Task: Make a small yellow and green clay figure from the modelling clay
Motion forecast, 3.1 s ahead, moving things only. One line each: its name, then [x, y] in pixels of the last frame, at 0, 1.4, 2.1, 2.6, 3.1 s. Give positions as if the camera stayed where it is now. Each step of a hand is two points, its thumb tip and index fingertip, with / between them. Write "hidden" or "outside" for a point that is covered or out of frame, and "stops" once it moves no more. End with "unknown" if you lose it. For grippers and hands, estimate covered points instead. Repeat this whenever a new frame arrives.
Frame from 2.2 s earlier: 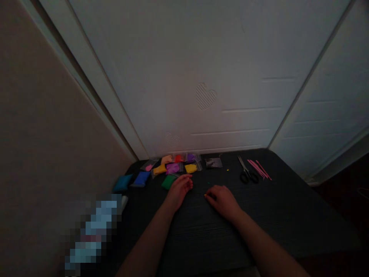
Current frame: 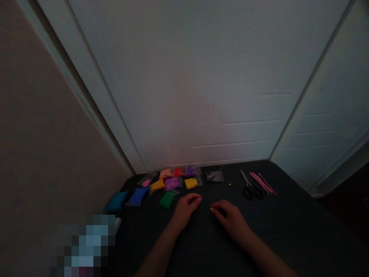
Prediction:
small oblong yellow clay piece: [212, 209] [205, 179] [210, 182] stops
left hand: [201, 200]/[202, 199] [204, 182]/[205, 183] [207, 181]/[208, 180] [207, 181]/[208, 180] [208, 184]/[209, 181]
right hand: [214, 211]/[211, 210] [212, 185]/[205, 174] [214, 187]/[208, 174] [215, 187]/[210, 176] [215, 185]/[210, 181]

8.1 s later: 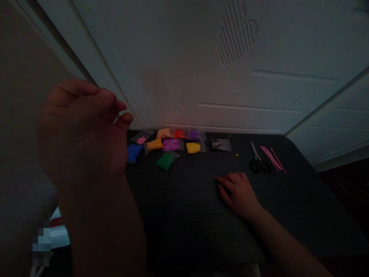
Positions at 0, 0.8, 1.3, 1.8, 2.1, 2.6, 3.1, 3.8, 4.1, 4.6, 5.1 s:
left hand: [109, 100]/[95, 91] [142, 104]/[133, 101] [127, 97]/[121, 98] [115, 93]/[117, 97] [114, 96]/[114, 96] [101, 99]/[107, 99] [107, 100]/[103, 97] [112, 100]/[106, 96] [116, 105]/[102, 94] [121, 101]/[105, 92] [126, 100]/[110, 91]

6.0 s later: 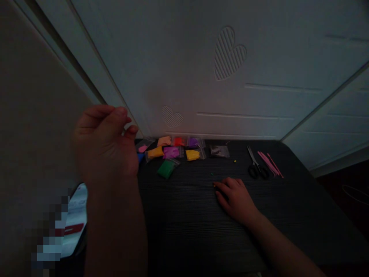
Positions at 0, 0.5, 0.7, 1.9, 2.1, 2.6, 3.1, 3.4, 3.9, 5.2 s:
small oblong yellow clay piece: [213, 185] [215, 187] [216, 184] [227, 171] [225, 169] [238, 180] [238, 178] [238, 174] stops
left hand: [125, 114]/[114, 110] [129, 115]/[118, 109] [146, 119]/[137, 113] [220, 187]/[229, 167] [219, 177]/[227, 168] [223, 184]/[234, 175] [220, 177]/[234, 176] [219, 174]/[235, 172] [216, 174]/[232, 172] [217, 175]/[235, 172]
right hand: [220, 193]/[214, 184] [220, 188]/[216, 184] [222, 186]/[218, 184] [238, 183]/[229, 168] [239, 178]/[233, 167] [251, 180]/[244, 175] [249, 184]/[241, 176] [248, 181]/[242, 172] [247, 180]/[242, 172] [245, 180]/[241, 173]

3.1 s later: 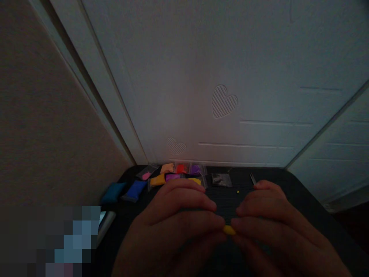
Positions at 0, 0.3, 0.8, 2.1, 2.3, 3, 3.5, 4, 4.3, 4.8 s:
small oblong yellow clay piece: [229, 230] [230, 226] [229, 225] [230, 227] [231, 228] [230, 227] [231, 220] [233, 219] [234, 221] [242, 235]
left hand: [213, 229]/[224, 229] [212, 225]/[226, 225] [210, 224]/[223, 224] [210, 225]/[225, 225] [214, 225]/[227, 226] [212, 225]/[223, 224] [209, 226]/[225, 220] [208, 235]/[227, 224] [209, 239]/[229, 226] [209, 227]/[217, 218]
right hand: [243, 235]/[232, 230] [242, 231]/[232, 225] [241, 231]/[233, 225] [238, 231]/[231, 226] [239, 230]/[232, 225] [241, 235]/[235, 224] [246, 228]/[242, 218] [243, 227]/[241, 220] [239, 226]/[237, 215] [246, 241]/[247, 231]

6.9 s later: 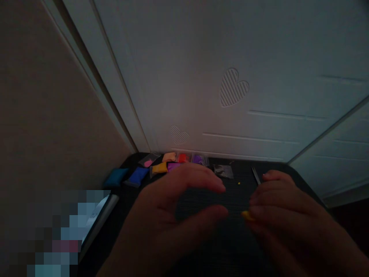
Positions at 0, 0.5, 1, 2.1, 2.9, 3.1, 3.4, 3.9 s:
small oblong yellow clay piece: [248, 215] [202, 219] [205, 212] stops
tiny green clay piece: hidden [201, 197] hidden hidden [222, 207] [222, 204] [221, 198] [214, 199]
left hand: [215, 204]/[219, 193] [178, 165]/[175, 162] [212, 191]/[217, 189] [214, 184]/[216, 181] [209, 196]/[212, 194] [211, 196]/[214, 195] [206, 191]/[213, 189] [202, 188]/[202, 188]
right hand: [254, 222]/[251, 214] [206, 223]/[202, 220] [214, 213]/[208, 208] [228, 190]/[224, 188] [219, 192]/[215, 190] [219, 192]/[214, 190] [217, 197]/[212, 194] [212, 197]/[210, 195]

